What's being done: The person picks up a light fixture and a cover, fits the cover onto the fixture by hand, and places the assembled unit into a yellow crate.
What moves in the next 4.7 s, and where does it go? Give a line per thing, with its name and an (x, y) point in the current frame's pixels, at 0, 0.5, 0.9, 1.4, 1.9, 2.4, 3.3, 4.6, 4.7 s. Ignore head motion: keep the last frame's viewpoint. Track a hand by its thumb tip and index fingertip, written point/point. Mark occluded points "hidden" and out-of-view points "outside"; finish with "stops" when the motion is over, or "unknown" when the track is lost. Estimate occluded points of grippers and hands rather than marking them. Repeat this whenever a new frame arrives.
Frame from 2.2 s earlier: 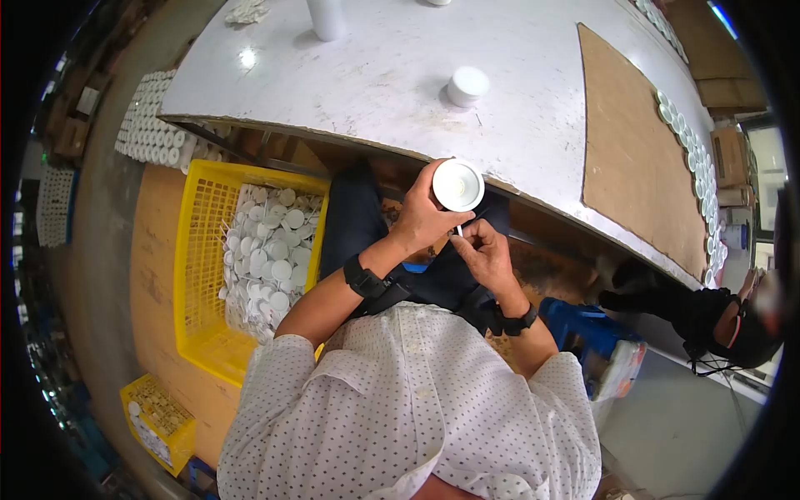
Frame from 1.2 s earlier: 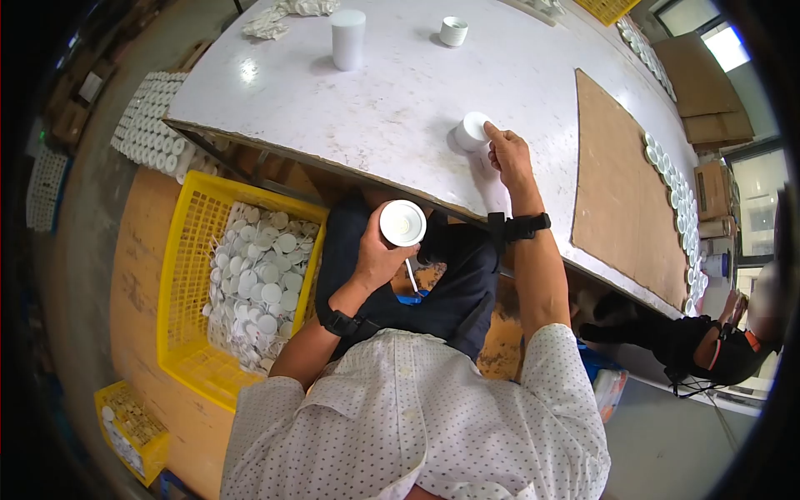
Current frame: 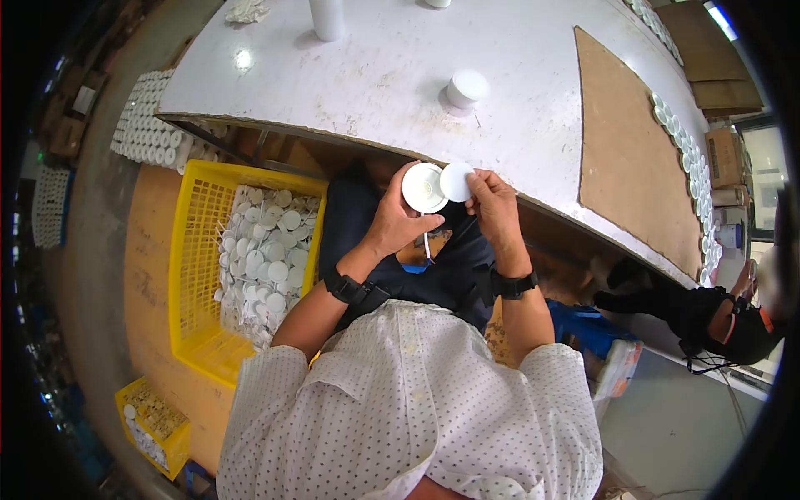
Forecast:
white round light fixture with wire: (425, 187) (426, 194) (424, 194) (419, 195) (400, 194) (259, 239) hidden hidden hidden
white round cover disc: (458, 181) (427, 193) (425, 193) (420, 196) (400, 194) (259, 239) hidden hidden hidden
white round light fixture with wire: hidden hidden hidden hidden hidden (664, 171) (660, 172) (444, 186) (436, 187)
left hand: (440, 217)/(421, 164) (439, 206)/(424, 170) (430, 200)/(420, 170) (424, 202)/(420, 173) (386, 180)/(399, 172) (257, 244)/(248, 231) (271, 238)/(271, 228) (455, 209)/(431, 173) (446, 210)/(425, 174)
right hand: (473, 175)/(469, 175) (439, 187)/(443, 188) (436, 188)/(442, 189) (431, 189)/(444, 197) (431, 190)/(434, 197) (580, 185)/(577, 190) (652, 219)/(651, 220) (486, 227)/(487, 222) (500, 172)/(502, 175)

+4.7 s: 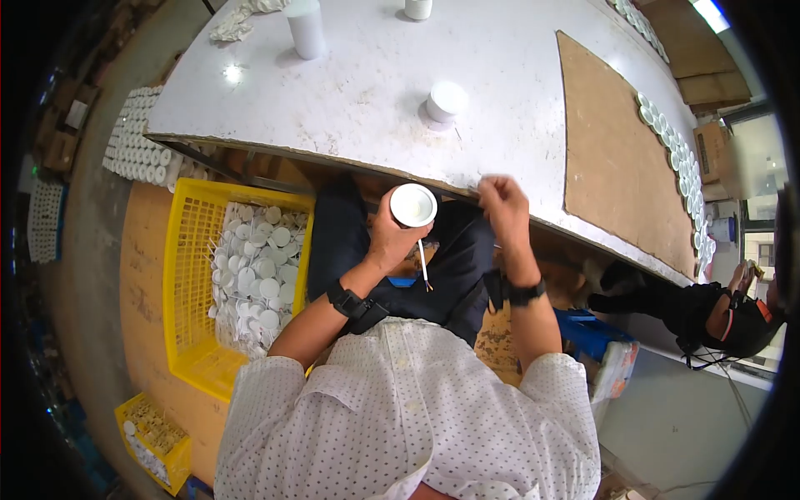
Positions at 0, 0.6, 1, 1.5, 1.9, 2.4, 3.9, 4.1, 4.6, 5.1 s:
white round light fixture with wire: (412, 206) (378, 215) (399, 209) (417, 207) (422, 211) (413, 217) (280, 231) (267, 258) hidden hidden
white round cover disc: (448, 97) (460, 107) (468, 148) (467, 176) (434, 203) (410, 211) (271, 236) (260, 263) hidden hidden
white round light fixture with wire: hidden hidden hidden hidden hidden hidden (652, 168) (650, 167) (634, 168) (591, 199)
left hand: (429, 224)/(407, 190) (403, 231)/(379, 198) (412, 229)/(393, 192) (415, 224)/(402, 187) (423, 231)/(414, 187) (415, 214)/(410, 191) (261, 226)/(262, 222) (262, 264)/(255, 252) (248, 286)/(244, 276) (231, 297)/(223, 292)
right hand: (481, 185)/(483, 187) (472, 106)/(472, 119) (477, 152)/(474, 157) (477, 180)/(470, 180) (451, 218)/(448, 205) (429, 236)/(421, 216) (627, 176)/(629, 182) (631, 177)/(633, 186) (623, 204)/(625, 210) (565, 240)/(563, 244)

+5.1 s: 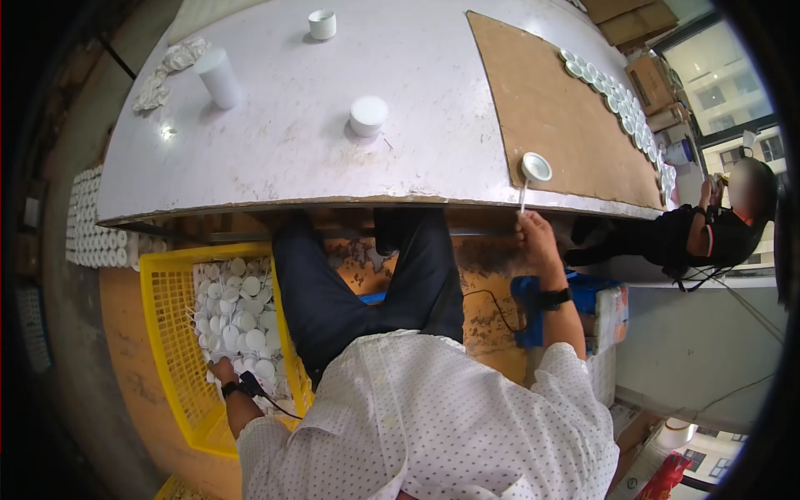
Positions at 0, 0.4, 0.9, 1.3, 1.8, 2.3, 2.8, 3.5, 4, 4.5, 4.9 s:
white round light fixture with wire: (536, 167) (465, 175) (350, 227) (320, 242) (317, 255) (332, 238) (348, 233) (350, 240) (354, 242) (256, 282) hidden
white round cover disc: (369, 111) (369, 111) (369, 111) (369, 111) (379, 116) (394, 163) (364, 230) (349, 240) (355, 242) (256, 282) hidden
left hand: (222, 358)/(214, 355) (235, 313)/(231, 308) (371, 243)/(348, 213) (341, 254)/(316, 229) (335, 265)/(313, 241) (353, 252)/(328, 223) (364, 249)/(348, 216) (347, 240)/(344, 218) (351, 235)/(352, 217) (245, 273)/(245, 264) (227, 333)/(210, 324)
right hand: (520, 214)/(520, 218) (459, 239)/(458, 240) (383, 293)/(379, 291) (396, 131)/(405, 144) (392, 114)/(395, 125) (402, 168)/(405, 165) (390, 240)/(377, 226) (367, 263)/(357, 244) (375, 265)/(365, 248) (561, 135)/(564, 140) (576, 145)/(580, 152)

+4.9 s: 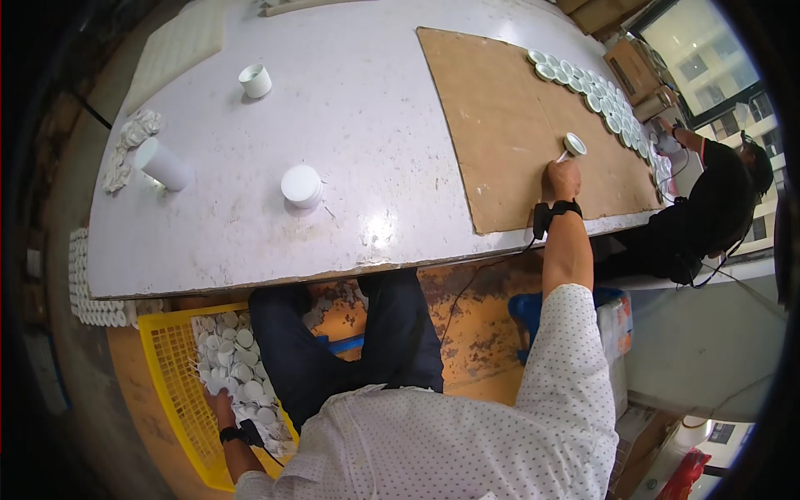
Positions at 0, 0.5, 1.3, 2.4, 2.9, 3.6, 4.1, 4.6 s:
white round light fixture with wire: (574, 145) (515, 167) (382, 275) (336, 327) stops
left hand: (223, 389)/(208, 381) (224, 406)/(216, 401) (364, 330)/(339, 288) (350, 332)/(334, 296) (338, 327)/(332, 297) (337, 317)/(335, 298) (337, 316)/(334, 301) (358, 343)/(337, 300)
right hand: (553, 163)/(560, 169) (531, 218)/(534, 214) (395, 332)/(389, 329) (356, 309)/(356, 291) (353, 311)/(356, 297) (352, 314)/(357, 304) stops

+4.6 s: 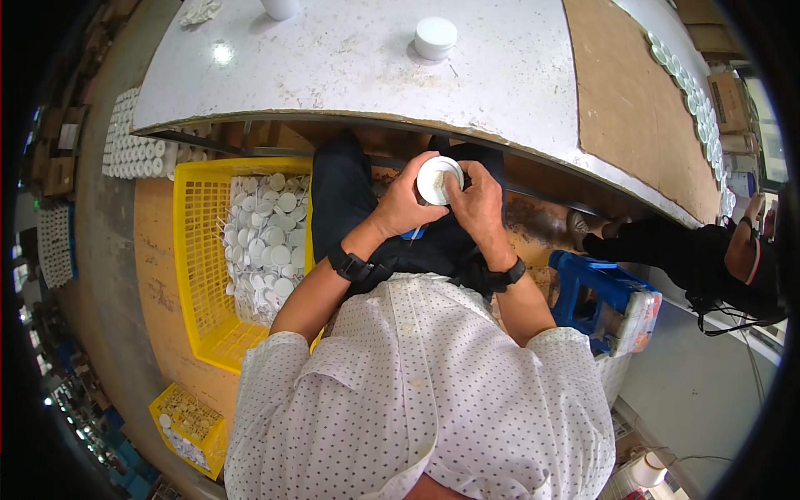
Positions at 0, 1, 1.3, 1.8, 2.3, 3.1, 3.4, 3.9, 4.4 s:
white round light fixture with wire: (440, 180) (418, 172) (404, 174) (404, 175) (410, 179) (402, 170) (402, 150) (412, 156) (408, 158)
white round cover disc: (436, 32) (436, 32) (437, 33) (442, 36) (462, 45) (466, 73) (449, 128) (411, 154) (408, 158)
left hand: (445, 207)/(438, 155) (424, 197)/(410, 149) (413, 199)/(395, 153) (414, 200)/(396, 156) (418, 204)/(403, 159) (412, 195)/(393, 151) (416, 180)/(394, 129) (418, 167)/(403, 133) (409, 164)/(399, 134)
right hand: (451, 175)/(459, 169) (465, 46)/(473, 63) (447, 28)/(460, 43) (466, 37)/(465, 45) (476, 49)/(477, 51) (473, 75)/(476, 77) (465, 120)/(457, 120) (428, 152)/(424, 143) (421, 153)/(421, 146)

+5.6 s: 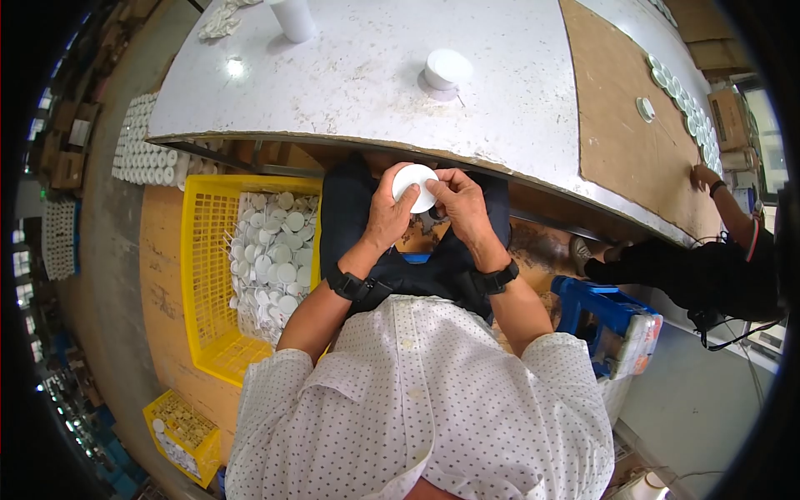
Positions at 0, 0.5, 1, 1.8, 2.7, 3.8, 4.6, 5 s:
white round light fixture with wire: (415, 189) (418, 189) (324, 207) hidden hidden hidden hidden hidden
white round cover disc: (415, 189) (418, 189) (324, 207) hidden hidden hidden hidden hidden
white round light fixture with wire: (645, 109) (645, 109) (645, 109) (623, 129) (462, 110) (402, 181) (420, 197) (429, 191)
small white reflector ring: hidden hidden hidden hidden (610, 125) (617, 129) (583, 137) (568, 127)
left hand: (417, 186)/(410, 168) (419, 188)/(415, 168) (315, 198)/(319, 188) (269, 284)/(262, 275) (417, 171)/(403, 140) (421, 202)/(420, 170) (430, 223)/(434, 189) (435, 224)/(444, 188)
right hand: (427, 183)/(430, 179) (429, 184)/(438, 185) (656, 129)/(663, 129) (629, 158)/(622, 150) (461, 197)/(460, 175) (618, 133)/(623, 130) (579, 144)/(596, 133) (553, 157)/(556, 141)

